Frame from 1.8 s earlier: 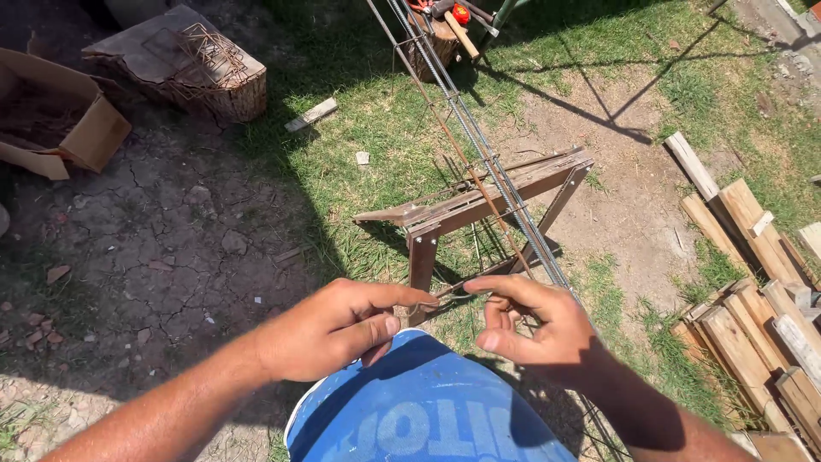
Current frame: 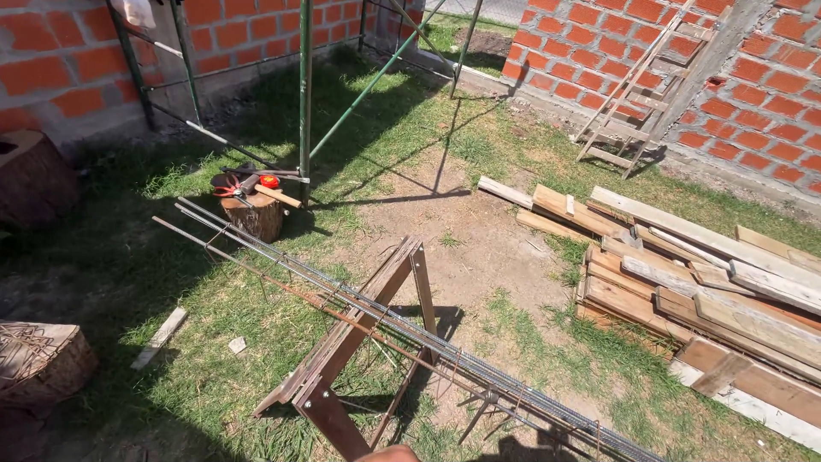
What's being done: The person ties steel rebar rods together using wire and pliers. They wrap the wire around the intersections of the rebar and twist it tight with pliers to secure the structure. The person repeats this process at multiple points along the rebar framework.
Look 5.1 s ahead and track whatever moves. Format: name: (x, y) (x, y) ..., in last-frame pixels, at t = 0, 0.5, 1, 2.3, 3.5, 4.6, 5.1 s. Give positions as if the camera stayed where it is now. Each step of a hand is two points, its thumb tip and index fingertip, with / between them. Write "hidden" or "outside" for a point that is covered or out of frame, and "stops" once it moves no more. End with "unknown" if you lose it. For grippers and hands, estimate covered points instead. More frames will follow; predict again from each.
coil of thin tie wire: hidden hidden outside (345, 428) (376, 385) (361, 444) (407, 386)
rusty rectangular rebar stirrup: (336, 357) (336, 357) (336, 357) (336, 357) (379, 312) (387, 333) (387, 333)

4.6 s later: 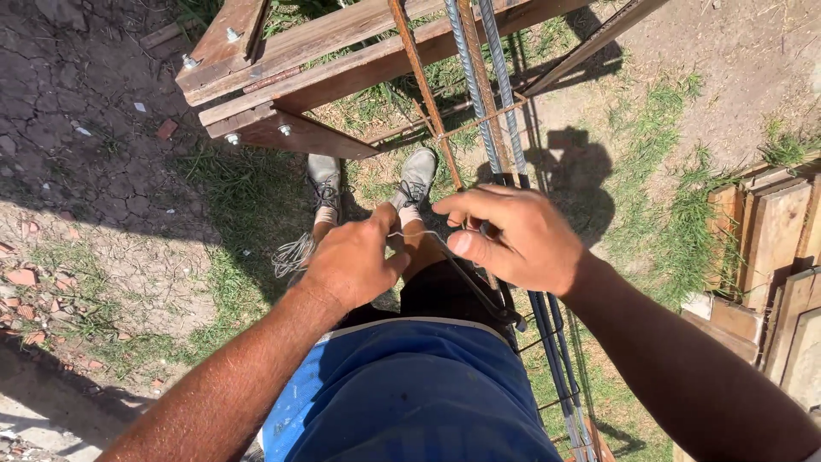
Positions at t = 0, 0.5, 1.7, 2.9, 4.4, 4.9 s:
coil of thin tie wire: (301, 253) (409, 277) (277, 230) (316, 170) (323, 174) (325, 178)
left hand: (404, 259)/(393, 238) (436, 313)/(422, 287) (358, 168)/(375, 141) (444, 138)/(426, 145) (453, 133)/(434, 139) (451, 133)/(439, 130)
right hand: (449, 226)/(438, 206) (466, 243)/(452, 247) (509, 97)/(515, 59) (499, 84)/(521, 99) (481, 94)/(507, 93) (498, 84)/(531, 91)

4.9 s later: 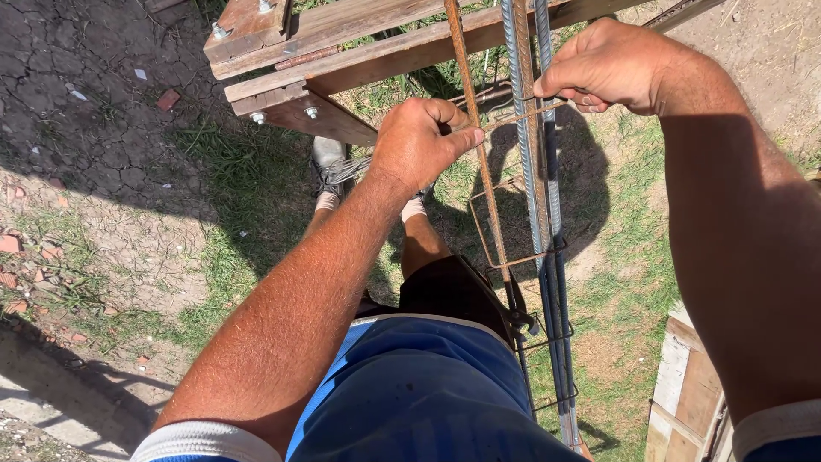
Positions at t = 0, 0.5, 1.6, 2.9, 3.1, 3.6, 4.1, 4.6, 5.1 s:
coil of thin tie wire: (350, 171) (360, 163) (356, 164) (365, 171) (357, 172) (446, 178) (447, 176) (446, 172) (448, 169)
rusty rectangular rebar stirrup: (516, 117) (523, 121) (522, 133) (519, 121) (515, 121) (518, 121) (517, 117) (536, 135) (531, 139)
right hand: (539, 88)/(573, 99) (501, 147)/(500, 173) (461, 159)/(444, 167) (509, 146)/(476, 161) (485, 131)/(480, 131) (484, 154)/(476, 142) (495, 131)/(491, 120) (494, 135)/(484, 144) (497, 141)/(492, 159)

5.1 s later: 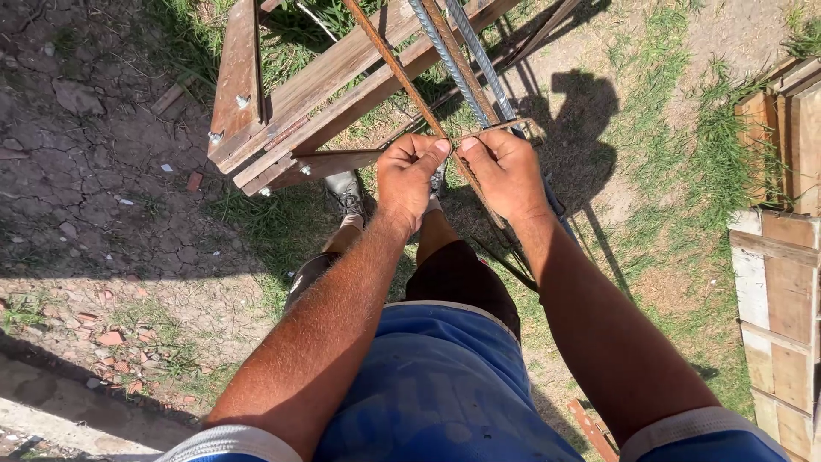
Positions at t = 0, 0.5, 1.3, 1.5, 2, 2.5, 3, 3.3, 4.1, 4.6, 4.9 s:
coil of thin tie wire: (434, 177) (431, 180) (426, 183) (353, 196) (338, 188) (320, 186) (305, 183) (393, 174) (327, 206) (442, 270) (457, 260)
rusty rectangular rebar stirrup: (498, 127) (488, 111) (481, 93) (480, 93) (479, 95) (481, 97) (480, 101) (481, 102) (483, 94) stops
left hand: (450, 138)/(446, 140) (454, 144)/(448, 140) (452, 136)/(443, 137) (456, 136)/(444, 141) (452, 140)/(437, 144) (443, 139)/(429, 132) (452, 139)/(428, 136) (412, 144)/(414, 157) (434, 151)/(428, 162) (413, 154)/(418, 142) (425, 147)/(447, 150)
right hand: (467, 140)/(468, 156) (468, 140)/(469, 155) (462, 119)/(482, 146) (471, 126)/(475, 146) (464, 130)/(469, 142) (463, 157)/(465, 134) (461, 141)/(453, 145) (461, 124)/(469, 141) (434, 153)/(418, 167) (398, 152)/(398, 150) (408, 144)/(404, 138)

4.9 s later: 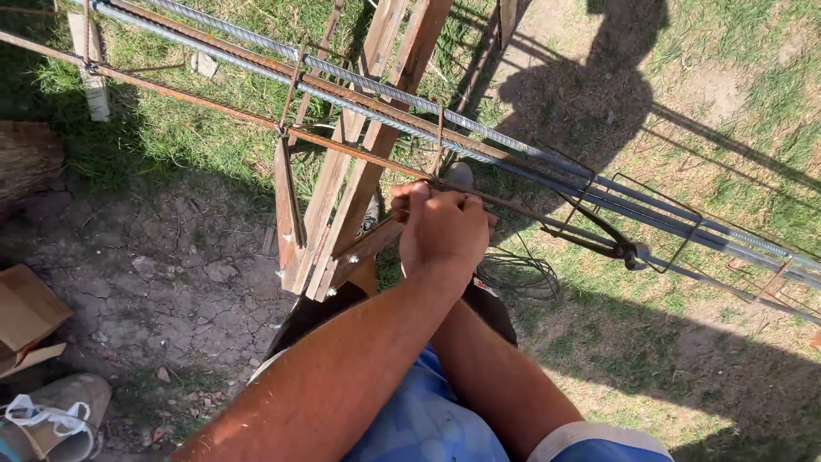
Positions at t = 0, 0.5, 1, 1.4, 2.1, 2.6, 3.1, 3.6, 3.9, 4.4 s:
coil of thin tie wire: (516, 275) (501, 286) (483, 295) (489, 297) (497, 275) (499, 277) stops
rusty rectangular rebar stirrup: (439, 136) (444, 148) (455, 148) (457, 147) (475, 161) (480, 141) stops
left hand: (431, 195)/(449, 188) (417, 119)/(437, 109) (464, 118)/(477, 110) (469, 120)/(469, 106) (423, 192)/(478, 135) (428, 189)/(457, 153) (428, 189)/(460, 156) (448, 176)/(464, 153) (433, 177)/(459, 158) (434, 186)/(437, 172)
right hand: (420, 198)/(418, 193) (427, 190)/(411, 200) (423, 191)/(403, 192) (417, 202)/(404, 199) (420, 207)/(404, 202) (426, 205)/(406, 208) (427, 204)/(411, 211) (446, 204)/(445, 198) (436, 180)/(450, 170) (428, 181)/(434, 168)

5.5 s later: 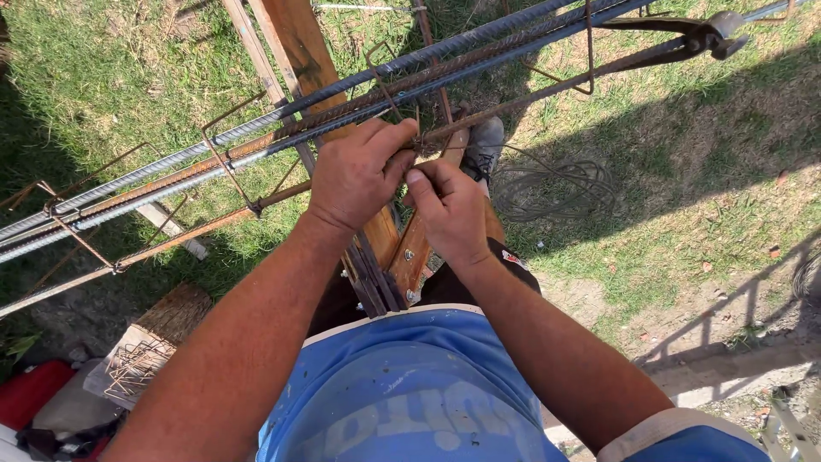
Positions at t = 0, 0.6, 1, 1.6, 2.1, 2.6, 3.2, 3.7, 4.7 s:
long-handled steel pliers: (680, 37) (680, 37) (680, 37) (676, 44) (720, 48) outside (447, 245) (412, 231) (424, 231)
left hand: (415, 148)/(417, 128) (417, 148)/(421, 137) (412, 145)/(415, 130) (413, 154)/(395, 107) (415, 149)/(400, 107) (418, 150)/(410, 106) (419, 145)/(410, 102) stops
right hand: (414, 171)/(406, 178) (538, 180)/(542, 174) (631, 98)/(626, 88) (652, 63)/(646, 58) (734, 38)/(705, 57) outside (457, 229)/(482, 236) (444, 204)/(459, 228) (440, 199)/(477, 216)

